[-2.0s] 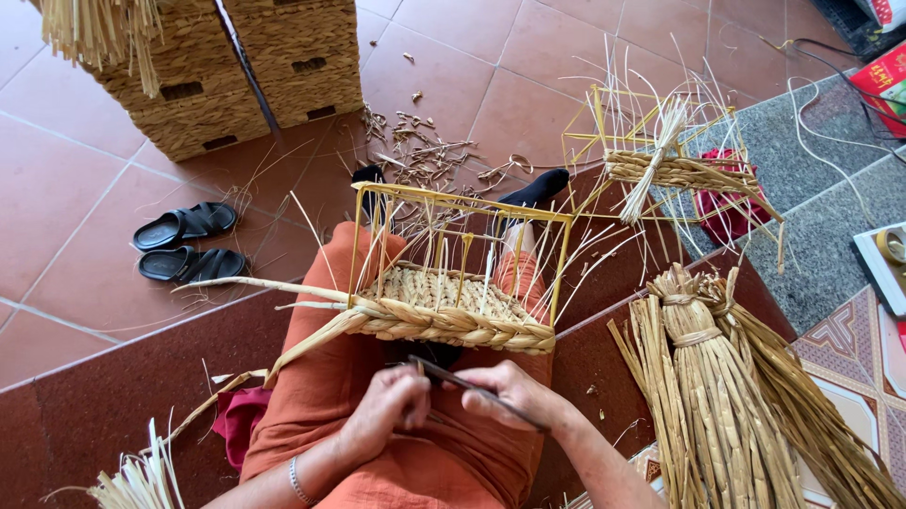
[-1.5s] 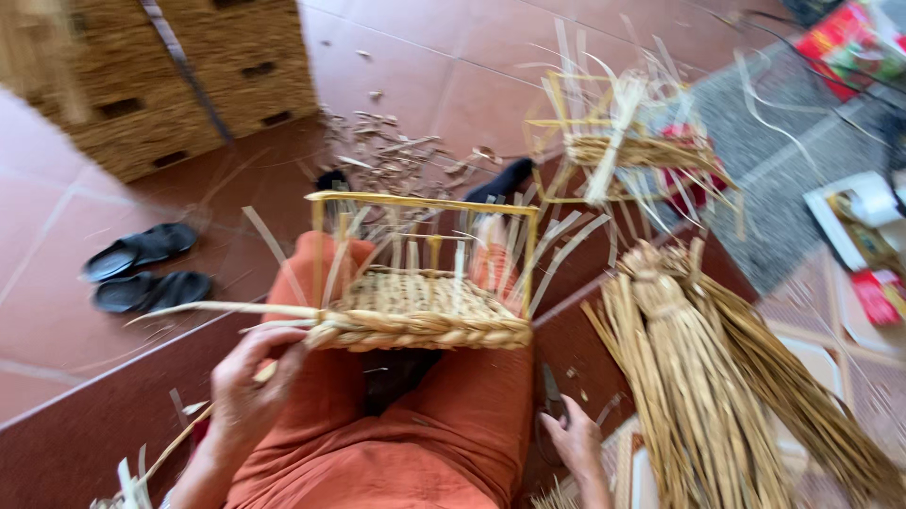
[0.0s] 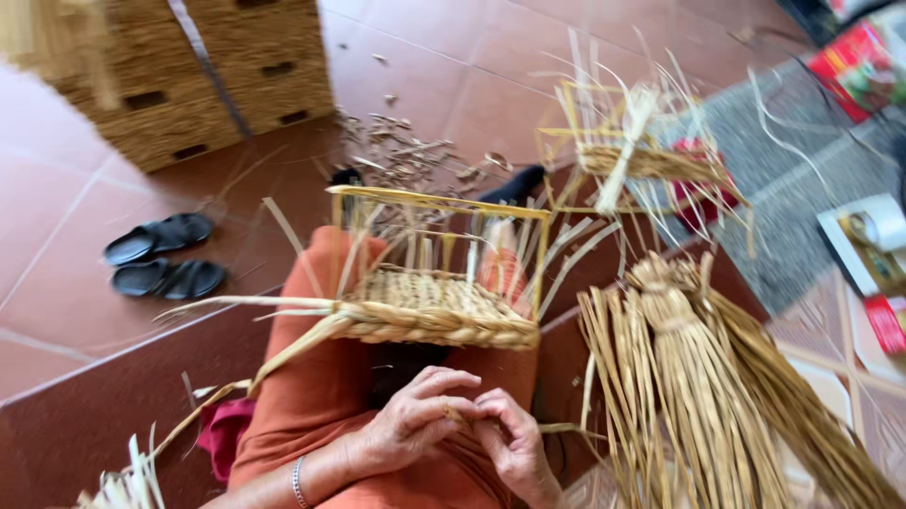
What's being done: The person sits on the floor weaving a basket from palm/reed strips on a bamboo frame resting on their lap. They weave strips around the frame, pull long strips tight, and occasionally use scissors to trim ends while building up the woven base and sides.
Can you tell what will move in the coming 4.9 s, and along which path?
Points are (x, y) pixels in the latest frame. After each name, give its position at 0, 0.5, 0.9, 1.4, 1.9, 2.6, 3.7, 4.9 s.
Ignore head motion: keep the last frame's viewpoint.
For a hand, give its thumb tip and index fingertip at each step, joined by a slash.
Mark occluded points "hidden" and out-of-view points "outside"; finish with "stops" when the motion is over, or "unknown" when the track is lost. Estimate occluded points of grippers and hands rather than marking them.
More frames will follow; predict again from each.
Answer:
partly woven basket on yellow frame: (436, 279) (436, 279) (457, 268) (459, 272) (463, 273) (462, 267) (386, 261) (358, 270)
long dried reed strip: (545, 427) (105, 385) (106, 346) (231, 318) (244, 310) (303, 304) (366, 268) (374, 296)
left hand: (449, 417)/(463, 392) outside (320, 288)/(313, 284) (361, 305)/(363, 301) (347, 344)/(335, 330) (289, 278)/(286, 260) (287, 287)/(246, 267) (445, 317)/(447, 283)
right hand: (477, 420)/(476, 413) (398, 360)/(397, 349) (372, 294)/(370, 285) (377, 290)/(375, 276) (379, 301)/(375, 290) (366, 283)/(378, 280) (512, 277)/(506, 264) (490, 301)/(485, 293)

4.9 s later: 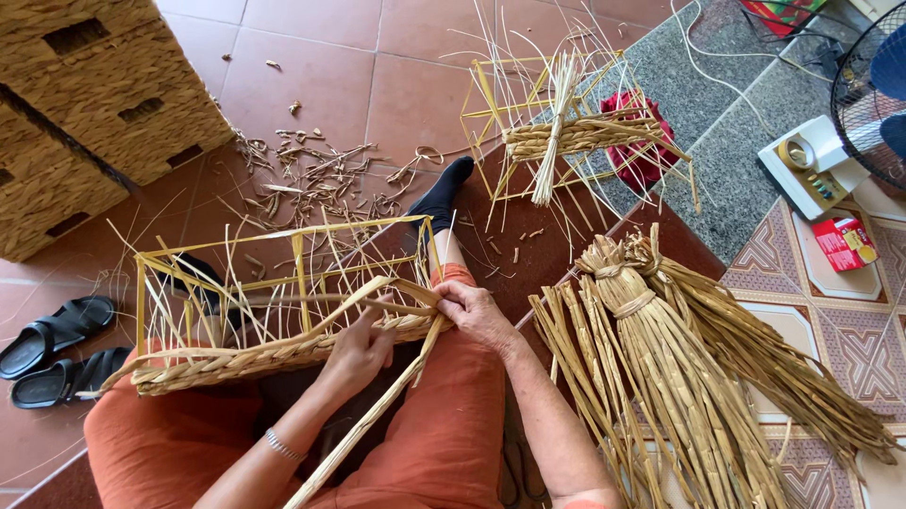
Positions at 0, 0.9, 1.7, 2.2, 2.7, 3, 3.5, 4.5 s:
partly woven basket on yellow frame: (283, 311) (280, 321) (284, 314) (285, 319) (278, 346) (279, 338) (284, 337) (287, 329)
long dried reed strip: (311, 331) (311, 348) (261, 403) (255, 395) (252, 442) (252, 429) (251, 426) (287, 422)
left hand: (392, 334)/(388, 297) (415, 346)/(414, 306) (395, 356)/(394, 332) (406, 335)/(414, 326) (407, 345)/(400, 338) (402, 330)/(408, 335) (389, 364)/(394, 332) (232, 401)/(212, 392)
right hand: (438, 303)/(432, 295) (430, 321)/(428, 312) (430, 308)/(435, 279) (438, 328)/(423, 315) (436, 352)/(430, 343) (432, 342)/(426, 329) (422, 352)/(420, 345) (417, 330)/(431, 298)

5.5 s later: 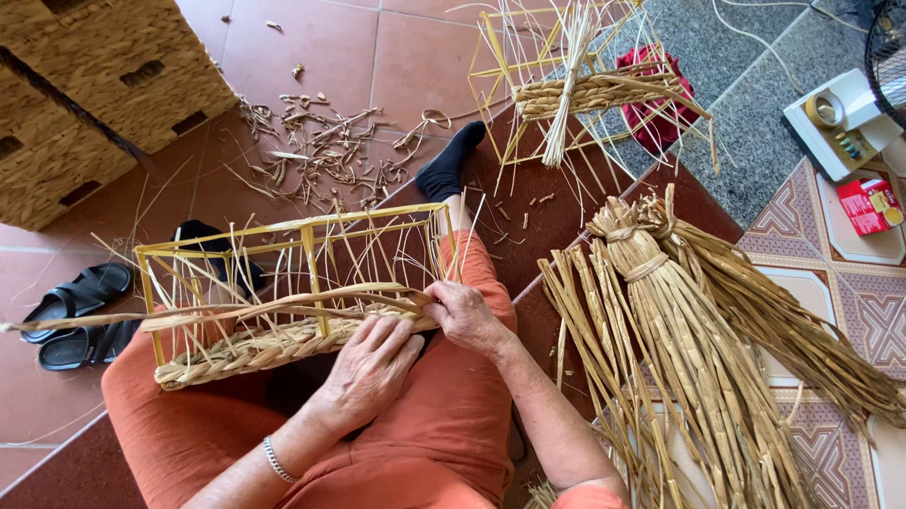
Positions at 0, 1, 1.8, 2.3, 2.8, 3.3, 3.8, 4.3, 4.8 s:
long dried reed strip: (269, 308) (253, 319) (258, 366) (220, 436) (220, 394) (213, 405) (212, 427) (216, 438) (218, 444)
left hand: (392, 344)/(407, 320) (393, 349)/(394, 304) (368, 374)/(367, 370) (313, 435)/(308, 434) (354, 389)/(335, 343) (354, 332)/(357, 317) (384, 312)/(373, 306) (401, 347)/(401, 330) (345, 343)/(352, 331)
right hand: (426, 306)/(427, 301) (413, 310)/(412, 304) (418, 300)/(424, 303) (423, 292)/(426, 295) (413, 287)/(406, 277) (408, 329)/(392, 306) (407, 312)/(403, 305) (395, 314)/(392, 309) (388, 305)/(399, 312)

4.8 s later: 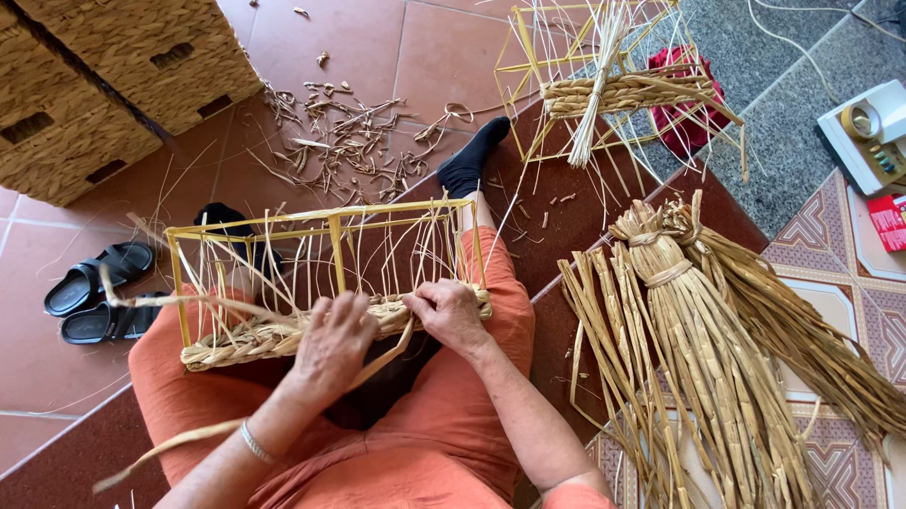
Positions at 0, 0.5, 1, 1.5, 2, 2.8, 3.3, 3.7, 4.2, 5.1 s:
dark metal scissors: hidden hidden hidden hidden hidden hidden hidden (543, 430) (543, 417) (470, 369)
long dried reed strip: (234, 426) (305, 400) (323, 384) (230, 348) (251, 296) (227, 327) (194, 363) (223, 356) stops
left hand: (360, 333)/(368, 322) (330, 365)/(308, 374) (304, 382)/(296, 354) (319, 321)/(335, 305) (394, 282)/(388, 279) (333, 323)/(347, 313) (309, 337)/(306, 323) (428, 364)/(420, 329) (429, 340)/(434, 346) (425, 347)/(427, 355)
right hand: (405, 298)/(415, 305) (408, 297)/(415, 301) (408, 297)/(416, 260) (407, 315)/(399, 303) (409, 301)/(404, 300) (397, 301)/(399, 300) (505, 308)/(501, 302) (541, 438)/(551, 429) (535, 438)/(551, 406) (458, 370)/(452, 371)

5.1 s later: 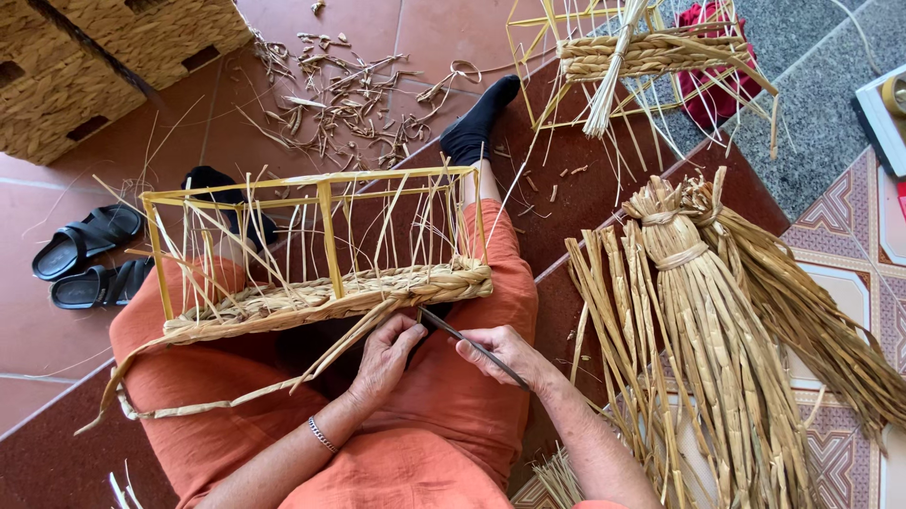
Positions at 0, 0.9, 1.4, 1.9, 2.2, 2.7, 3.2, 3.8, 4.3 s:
partly woven basket on yellow frame: (319, 257) (319, 257) (319, 257) (319, 257) (319, 257) (328, 245) stops
dark metal scissors: (470, 345) (470, 347) (472, 337) (510, 330) (551, 371) (553, 392) stops
long dried reed strip: (212, 328) (212, 328) (212, 328) (212, 328) (212, 328) (199, 325) (206, 331) (193, 343) (187, 373)
left hand: (424, 322)/(426, 329) (417, 318)/(420, 326) (420, 318)/(421, 327) (412, 359)/(410, 354) (372, 363)/(370, 358) (309, 304)/(303, 292) (351, 340)/(334, 317) (343, 310)/(350, 290) (365, 265)/(376, 269)
right hand: (458, 346)/(451, 346) (458, 349)/(458, 353) (456, 345)/(458, 332) (508, 351)/(513, 320) (542, 386)/(559, 362) (448, 325)/(446, 315) (390, 277)/(379, 270) (389, 282)/(384, 275) (391, 271)/(384, 265)

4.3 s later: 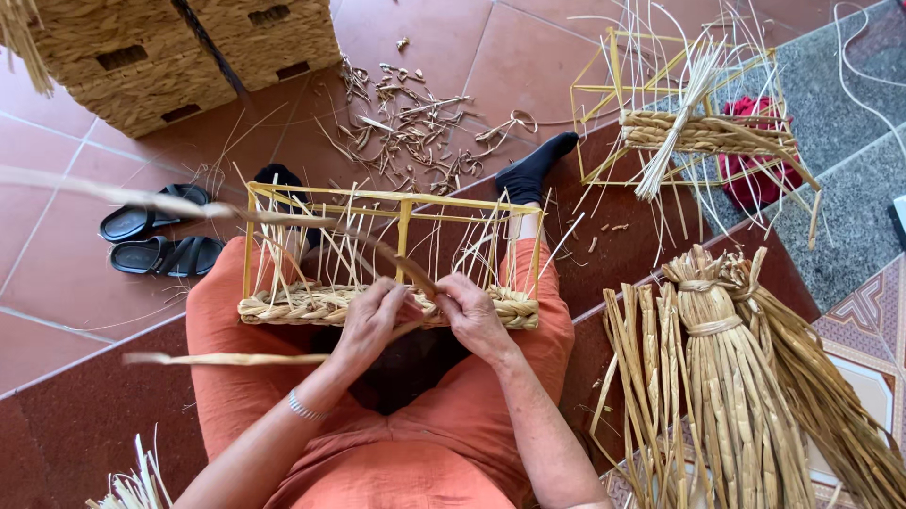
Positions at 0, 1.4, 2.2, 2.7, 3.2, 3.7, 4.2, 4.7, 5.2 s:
partly woven basket on yellow frame: (389, 262) (362, 279) (373, 281) (393, 270) (398, 259) stops
long dried reed strip: (255, 359) (268, 362) (268, 362) (268, 362) (268, 362) (268, 362) (268, 362) (334, 342) (285, 201)
long dried reed strip: hidden (641, 429) (585, 351) (406, 338) (198, 368) (254, 289) (257, 278) (278, 269) (279, 273)
left hand: (416, 287)/(424, 293) (342, 324)/(318, 322) (382, 338)/(378, 327) (336, 292)/(359, 296) (66, 310)/(52, 294) (417, 313)/(413, 303) (433, 311)/(428, 299) (343, 351)/(332, 349) (397, 302)/(413, 277)
right hand: (434, 297)/(428, 290) (574, 330)/(575, 328) (583, 355)/(583, 355) (454, 387)/(449, 377) (441, 318)/(443, 301) (440, 311)/(445, 305) (437, 295)/(444, 291) (431, 288)/(421, 276) (434, 282)/(436, 266)

